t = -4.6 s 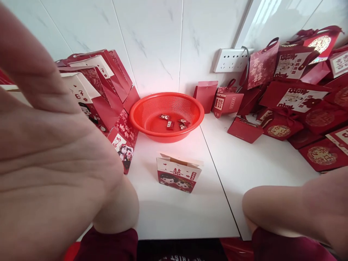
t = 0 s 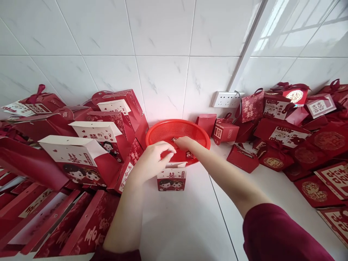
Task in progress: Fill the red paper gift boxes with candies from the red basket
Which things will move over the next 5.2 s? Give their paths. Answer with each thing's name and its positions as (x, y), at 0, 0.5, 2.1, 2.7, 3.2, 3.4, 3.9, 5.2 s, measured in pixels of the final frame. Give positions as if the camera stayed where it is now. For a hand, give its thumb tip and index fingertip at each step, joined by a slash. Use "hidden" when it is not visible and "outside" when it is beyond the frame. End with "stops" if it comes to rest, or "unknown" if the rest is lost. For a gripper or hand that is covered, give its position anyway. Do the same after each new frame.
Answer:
red candy with white rectangular label: hidden (175, 145) (172, 139) (182, 139) (180, 138) (173, 141) (180, 136) (184, 138)
left hand: (172, 152)/(177, 154) (172, 139)/(170, 143) (170, 132)/(164, 139) (178, 135)/(176, 140) (177, 135)/(175, 141) (176, 135)/(175, 138) (180, 138)/(181, 138) (177, 135)/(173, 145)

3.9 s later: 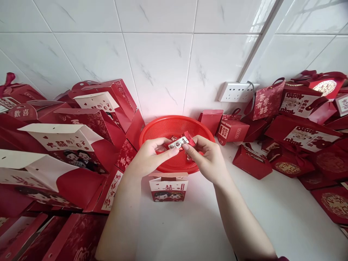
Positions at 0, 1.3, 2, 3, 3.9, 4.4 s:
red candy with white rectangular label: (179, 144) (185, 148) (187, 148) (182, 146) (179, 146) (192, 171)
left hand: (180, 147)/(180, 145) (175, 144)/(170, 156) (180, 159)/(176, 166) (174, 155)/(171, 163) (166, 142)/(168, 144) (168, 178)/(173, 176)
right hand: (184, 145)/(188, 153) (196, 137)/(196, 152) (199, 136)/(196, 148) (189, 139)/(188, 150) (194, 153)/(189, 156) (194, 161)/(193, 162)

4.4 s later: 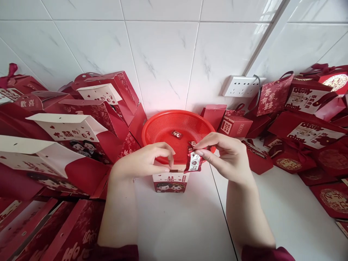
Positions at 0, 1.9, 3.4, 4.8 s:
red and white gift box with cartoon couple: (170, 179) (175, 184) stops
dark red candy with white heart label: (193, 144) (188, 144) (177, 139) (187, 138)
left hand: (170, 169)/(174, 167) (177, 163)/(178, 166) (170, 130)/(169, 138) (176, 142)/(178, 154)
right hand: (196, 152)/(195, 153) (176, 134)/(177, 130) (188, 135)/(187, 147) (198, 131)/(201, 147)

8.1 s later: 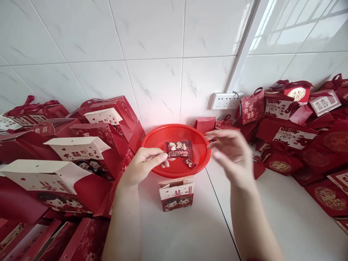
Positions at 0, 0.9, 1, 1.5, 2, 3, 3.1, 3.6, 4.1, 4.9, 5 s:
dark red candy with white heart label: (178, 149) (182, 151) (182, 151) (178, 146) (183, 157) (183, 154) (183, 154) (183, 153) (190, 155) (182, 175) (182, 178)
left hand: (168, 154)/(169, 165) (174, 146)/(182, 150) (176, 147)/(182, 151) (182, 157)/(183, 159) (176, 149)/(179, 151) (178, 151)/(179, 158) (178, 151)/(180, 159) (176, 152)/(178, 161) (179, 187)/(178, 175) (177, 173)/(181, 174) (177, 174)/(183, 174)
right hand: (207, 149)/(208, 132) (183, 158)/(182, 146) (182, 159)/(181, 146) (186, 150)/(181, 143) (187, 148)/(184, 146) (190, 146)/(185, 141) (190, 146)/(185, 141) (191, 145)/(186, 141) (197, 147)/(194, 143) (190, 168)/(180, 167) (190, 173)/(181, 174)

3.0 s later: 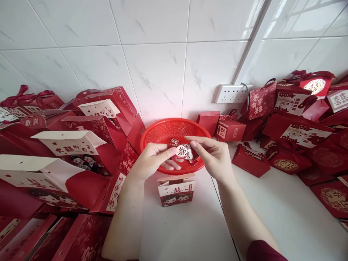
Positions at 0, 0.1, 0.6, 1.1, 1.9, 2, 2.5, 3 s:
red and white gift box with cartoon couple: (176, 191) (176, 191) (176, 191) (177, 190) (176, 190) (176, 191) (185, 200) (185, 184)
dark red candy with white heart label: (184, 152) (184, 152) (183, 151) (191, 154) (182, 174) (182, 178) hidden hidden
left hand: (179, 149)/(180, 156) (178, 149)/(180, 157) (176, 150)/(179, 160) (179, 187)/(178, 174) (177, 172)/(181, 172) (177, 173)/(183, 173) (179, 204)/(195, 184) (179, 181)/(187, 168)
right hand: (192, 144)/(187, 138) (192, 143)/(187, 138) (193, 143)/(188, 138) (200, 145)/(196, 140) (190, 168)/(180, 166) (191, 172)/(181, 174) (206, 212)/(198, 226) (200, 186)/(189, 191)

